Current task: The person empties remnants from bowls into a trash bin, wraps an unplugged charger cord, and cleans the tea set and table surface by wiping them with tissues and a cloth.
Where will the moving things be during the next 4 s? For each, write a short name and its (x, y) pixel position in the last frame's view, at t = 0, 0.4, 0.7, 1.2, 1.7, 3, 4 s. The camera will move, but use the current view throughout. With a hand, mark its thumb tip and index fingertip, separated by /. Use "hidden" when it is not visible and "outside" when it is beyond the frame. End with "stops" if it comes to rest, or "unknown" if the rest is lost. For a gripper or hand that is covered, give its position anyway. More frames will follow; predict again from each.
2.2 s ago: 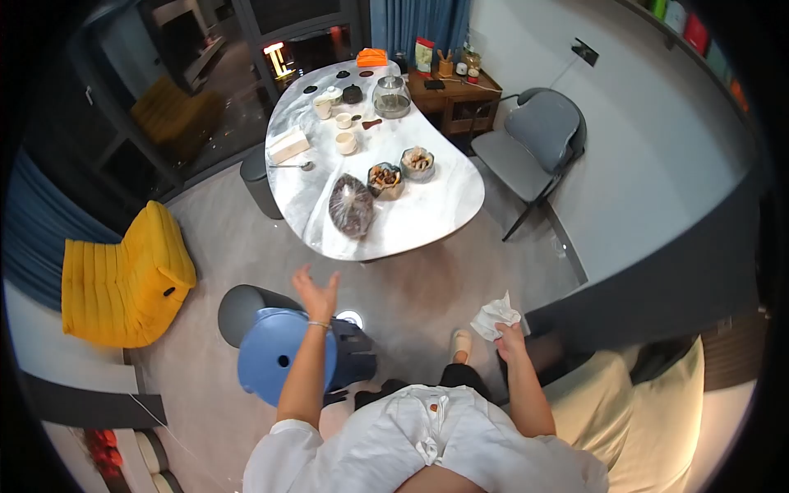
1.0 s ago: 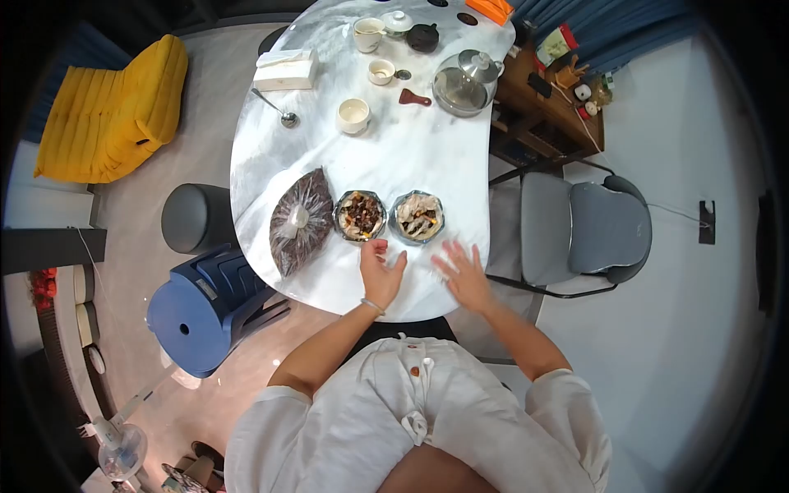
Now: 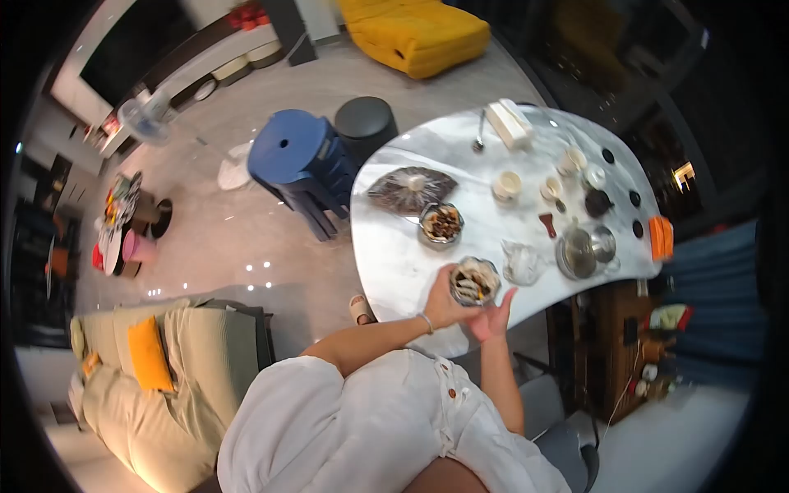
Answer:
blue glass ashtray bowl: (473, 282) (489, 287) (504, 289) (477, 281) (467, 276) (496, 260) (224, 168)
dark grey glass ashtray bowl: (440, 226) (440, 226) (440, 226) (440, 226) (440, 226) (451, 233) (175, 223)
stack of blue plastic stools: (300, 160) (300, 160) (299, 159) (301, 171) (306, 170) (313, 175) (313, 175)
left hand: (480, 308)/(458, 267) (406, 217)/(393, 218) (319, 182)/(307, 198) (284, 172)/(271, 190) (264, 159)/(252, 154) (437, 208)/(448, 226) (162, 227)/(173, 208)
right hand: (515, 288)/(476, 275) (524, 285)/(486, 265) (534, 290)/(503, 268) (502, 286)/(481, 267) (489, 282)/(476, 264) (519, 270)/(493, 244) (226, 154)/(216, 151)

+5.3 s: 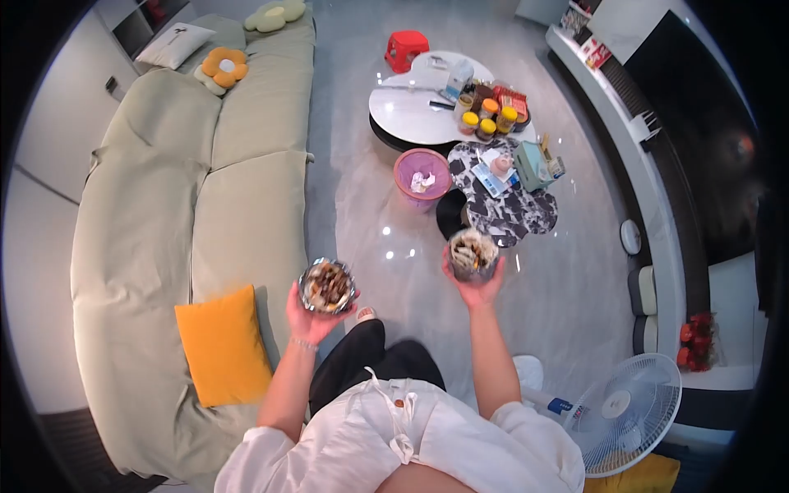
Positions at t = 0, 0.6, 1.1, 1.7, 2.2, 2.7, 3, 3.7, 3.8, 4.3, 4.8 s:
blue glass ashtray bowl: (472, 255) (425, 168) (428, 173) (430, 177) (428, 185) (463, 168) (464, 169) stops
dark grey glass ashtray bowl: (327, 287) (389, 152) (403, 168) (412, 173) (418, 170) (419, 163) (421, 155) (422, 148) (421, 142) (422, 115) (410, 128)
left hand: (294, 280)/(333, 268) (379, 131)/(394, 140) (400, 150)/(407, 158) (420, 158)/(415, 165) (425, 171)/(426, 158) (417, 144)/(424, 154) (419, 136)/(427, 146) (419, 127)/(426, 139) (419, 121)/(426, 132) (416, 96)/(427, 107) (407, 108)/(418, 118)
right hand: (508, 258)/(472, 237) (426, 156)/(431, 167) (420, 170)/(438, 173) (430, 171)/(435, 180) (437, 187)/(430, 185) (479, 172)/(462, 167) (479, 174)/(466, 170) (439, 196)/(435, 199) (414, 231)/(408, 236) (421, 230)/(415, 236) (447, 154)/(451, 154)

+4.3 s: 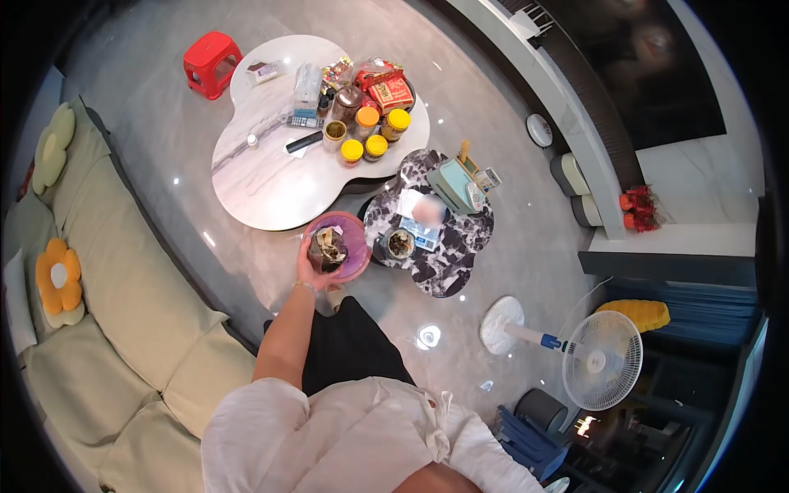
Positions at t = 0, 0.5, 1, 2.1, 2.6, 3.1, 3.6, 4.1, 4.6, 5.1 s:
dark grey glass ashtray bowl: (327, 249) (321, 267) (327, 258) (331, 247) (331, 238) (356, 262) (436, 274) (442, 263) stops
left hand: (307, 238)/(325, 235) (304, 255)/(322, 252) (322, 246)/(331, 246) (324, 231)/(330, 231) (344, 237)/(328, 223) (339, 241)/(364, 244) (412, 264)/(410, 269) (393, 235)/(390, 224) (390, 230)/(390, 226) (384, 234)/(388, 229)
right hand: (454, 439)/(449, 438) (414, 334)/(415, 327) (330, 248)/(333, 247) (353, 279)/(352, 279) (386, 280)/(397, 278) (376, 275)/(389, 246) (450, 281)/(451, 275) (450, 271)/(450, 269) (447, 273)/(446, 273) (422, 247)/(412, 249)

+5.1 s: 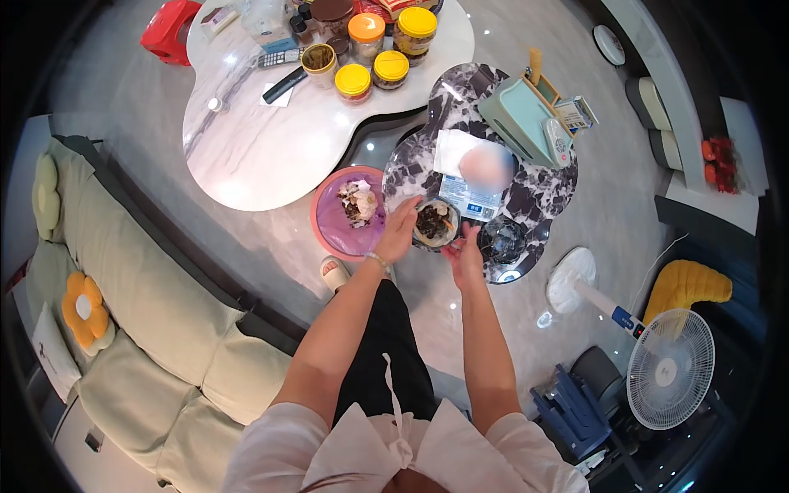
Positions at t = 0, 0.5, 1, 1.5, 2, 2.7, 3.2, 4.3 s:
blue glass ashtray bowl: (435, 224) (356, 247) (353, 240) (385, 229) (349, 254) (373, 305) hidden (581, 464)
dark grey glass ashtray bowl: (502, 240) (502, 240) (502, 240) (502, 240) (502, 240) (507, 240) hidden (498, 487)
left hand: (412, 212)/(420, 201) (334, 238)/(327, 227) (336, 231)/(331, 228) (350, 226)/(346, 218) (310, 244)/(334, 250) (345, 282)/(386, 280) (382, 335)/(410, 325) (594, 461)/(583, 464)
right hand: (475, 225)/(461, 221) (382, 233)/(354, 230) (369, 230)/(351, 228) (378, 219)/(404, 220) (380, 243)/(340, 240) (483, 251)/(544, 236) (508, 303)/(549, 304) (508, 490)/outside

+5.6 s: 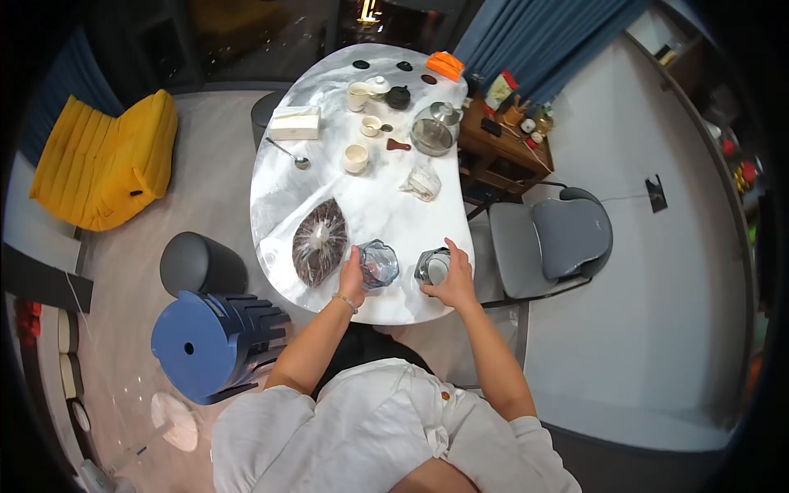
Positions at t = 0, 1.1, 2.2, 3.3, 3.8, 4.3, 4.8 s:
dark grey glass ashtray bowl: (434, 267) (417, 233) (425, 235) stops
white paper tissue: hidden hidden (340, 80) (438, 224) stops
left hand: (352, 246)/(374, 251) (366, 216)/(351, 219) (339, 76)/(340, 68) (416, 193)/(420, 200) (436, 224)/(425, 209) (431, 224)/(427, 226) (427, 216)/(421, 212)
right hand: (425, 289)/(449, 239) (413, 243)/(415, 201) (420, 154)/(427, 148) (481, 225)/(471, 221) (455, 216)/(451, 211) (457, 219)/(463, 218) (447, 224)/(451, 224)

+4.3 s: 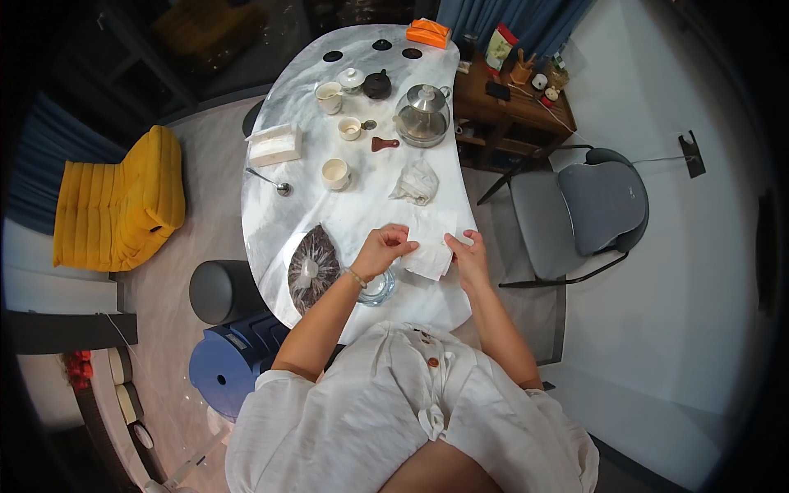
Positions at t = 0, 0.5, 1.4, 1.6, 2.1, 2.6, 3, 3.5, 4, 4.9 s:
white paper tissue: hidden hidden hidden hidden (269, 142) (271, 123) (294, 132) (394, 236) (377, 266) (370, 280)
left hand: (416, 250)/(412, 251) (416, 234)/(409, 229) (419, 246)/(418, 244) (408, 232)/(410, 230) (261, 160)/(256, 153) (257, 121)/(258, 117) (283, 127)/(290, 125) (377, 234)/(374, 233) (370, 271)/(367, 251) (371, 294)/(373, 294)
right hand: (449, 234)/(460, 228) (440, 241)/(446, 237) (428, 244)/(427, 239) (429, 245)/(428, 245) (430, 242)/(428, 241) (438, 236)/(438, 232) (416, 223)/(417, 206) (405, 239)/(400, 237) (385, 267)/(384, 239) (377, 277)/(385, 270)

